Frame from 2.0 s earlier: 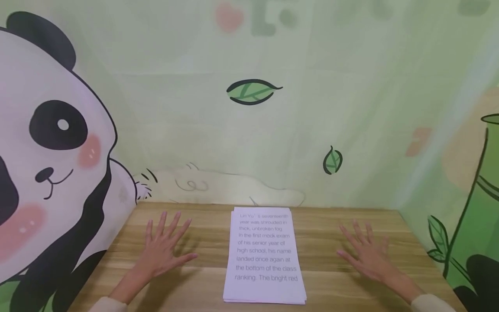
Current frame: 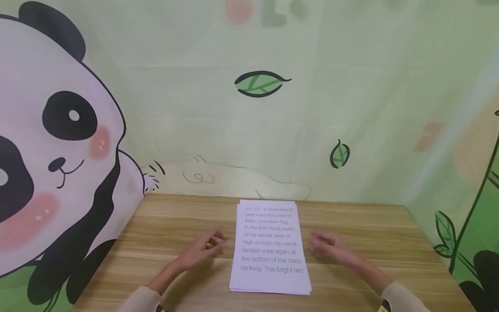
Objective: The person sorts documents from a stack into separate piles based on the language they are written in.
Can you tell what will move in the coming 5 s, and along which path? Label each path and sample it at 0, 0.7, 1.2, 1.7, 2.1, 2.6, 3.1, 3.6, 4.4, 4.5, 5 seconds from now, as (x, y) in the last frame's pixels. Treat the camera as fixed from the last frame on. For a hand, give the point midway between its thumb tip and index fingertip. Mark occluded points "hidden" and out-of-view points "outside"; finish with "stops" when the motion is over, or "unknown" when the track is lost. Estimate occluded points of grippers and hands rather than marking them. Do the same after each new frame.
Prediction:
white sheet with English text: (270, 242) (270, 242) (269, 243) (270, 242) (268, 243) (266, 243) (263, 236) (253, 231) (222, 226) (218, 225) (203, 226)
left hand: (224, 228) (237, 244) (237, 242) (236, 241) (236, 243) (233, 244) (228, 239) (218, 236) (190, 231) (185, 230) (171, 230)
right hand: (305, 230) (297, 241) (296, 242) (296, 241) (294, 241) (293, 244) (292, 241) (284, 236) (254, 230) (250, 229) (234, 227)

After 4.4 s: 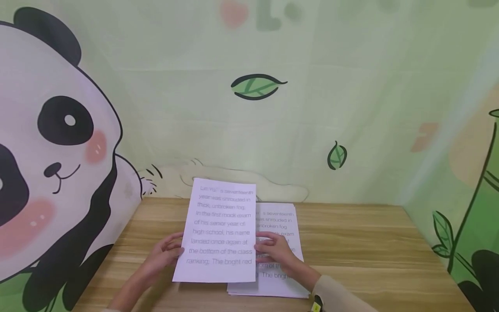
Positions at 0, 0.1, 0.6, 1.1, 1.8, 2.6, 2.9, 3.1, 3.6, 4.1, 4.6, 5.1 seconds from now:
white sheet with English text: (220, 229) (216, 228) (201, 229) (191, 236) (186, 238) stops
white sheet with English text: (274, 229) (274, 229) (274, 229) (274, 229) (274, 229) (274, 229) (274, 229) (274, 229) (274, 229) (272, 245) (277, 248) (272, 248)
left hand: (187, 234) (183, 234) (169, 234) (160, 239) (152, 236) (200, 238) (226, 249) (231, 249) (235, 250) (236, 254) (238, 247) (236, 251)
right hand: (252, 233) (248, 231) (232, 230) (223, 236) (217, 243) (265, 244) (291, 245) (301, 245) (298, 249) (297, 250) (297, 250) (296, 256)

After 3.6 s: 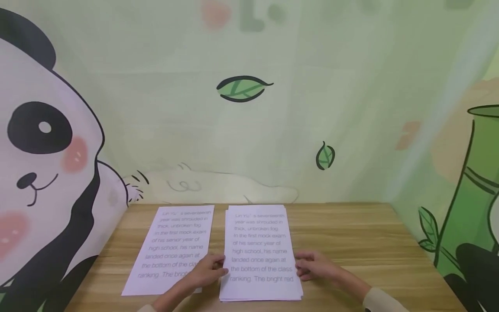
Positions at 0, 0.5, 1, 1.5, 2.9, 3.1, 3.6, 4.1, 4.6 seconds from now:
white sheet with English text: (259, 249) (259, 252) (265, 254) (261, 253) (247, 242) (238, 240) (208, 236) (183, 238) (176, 246)
left hand: (227, 255) (228, 258) (229, 252) (228, 256) (209, 247) (201, 246) (173, 245) (149, 246) (142, 249)
right hand: (290, 251) (289, 251) (289, 252) (288, 258) (278, 246) (270, 245) (240, 241) (216, 241) (207, 246)

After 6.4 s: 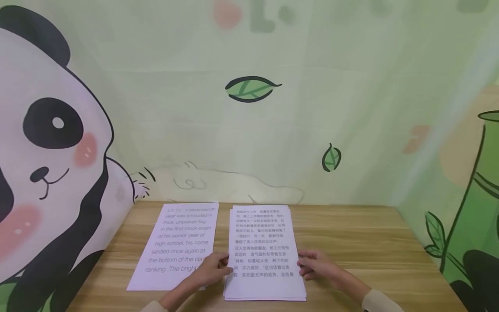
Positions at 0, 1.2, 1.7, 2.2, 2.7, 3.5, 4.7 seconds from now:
white sheet with Chinese text: (263, 249) (264, 248) (271, 242) (287, 237) (310, 237) (343, 249) (342, 245)
left hand: (231, 256) (230, 257) (234, 254) (250, 252) (275, 252) (307, 253) (246, 241)
right hand: (293, 249) (291, 251) (300, 248) (315, 245) (336, 245) (366, 250) (354, 243)

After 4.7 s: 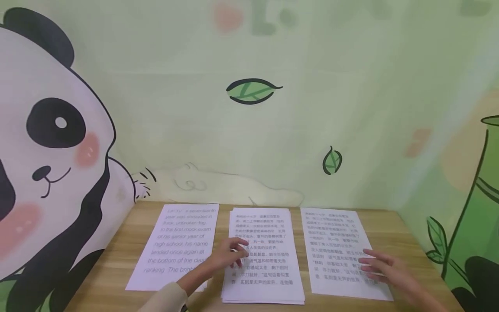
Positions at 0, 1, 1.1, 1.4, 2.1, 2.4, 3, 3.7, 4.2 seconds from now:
white sheet with Chinese text: (262, 251) (262, 251) (262, 251) (262, 251) (265, 250) (265, 251) (271, 246) (290, 238) (318, 238)
left hand: (246, 242) (221, 251) (222, 252) (228, 256) (230, 252) (229, 257) (232, 255) (252, 252) (278, 250)
right hand: (354, 247) (301, 248) (300, 250) (293, 254) (291, 251) (290, 255) (297, 250) (316, 247) (342, 245)

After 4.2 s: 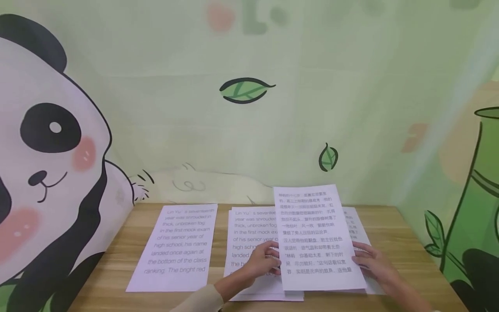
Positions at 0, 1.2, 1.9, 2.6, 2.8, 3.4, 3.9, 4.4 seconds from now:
white sheet with Chinese text: (314, 235) (339, 246) stops
left hand: (276, 248) (301, 248) (269, 244) (223, 249) (223, 252) (227, 253) stops
right hand: (341, 242) (364, 247) (373, 250) (311, 247) (302, 247) (293, 253) stops

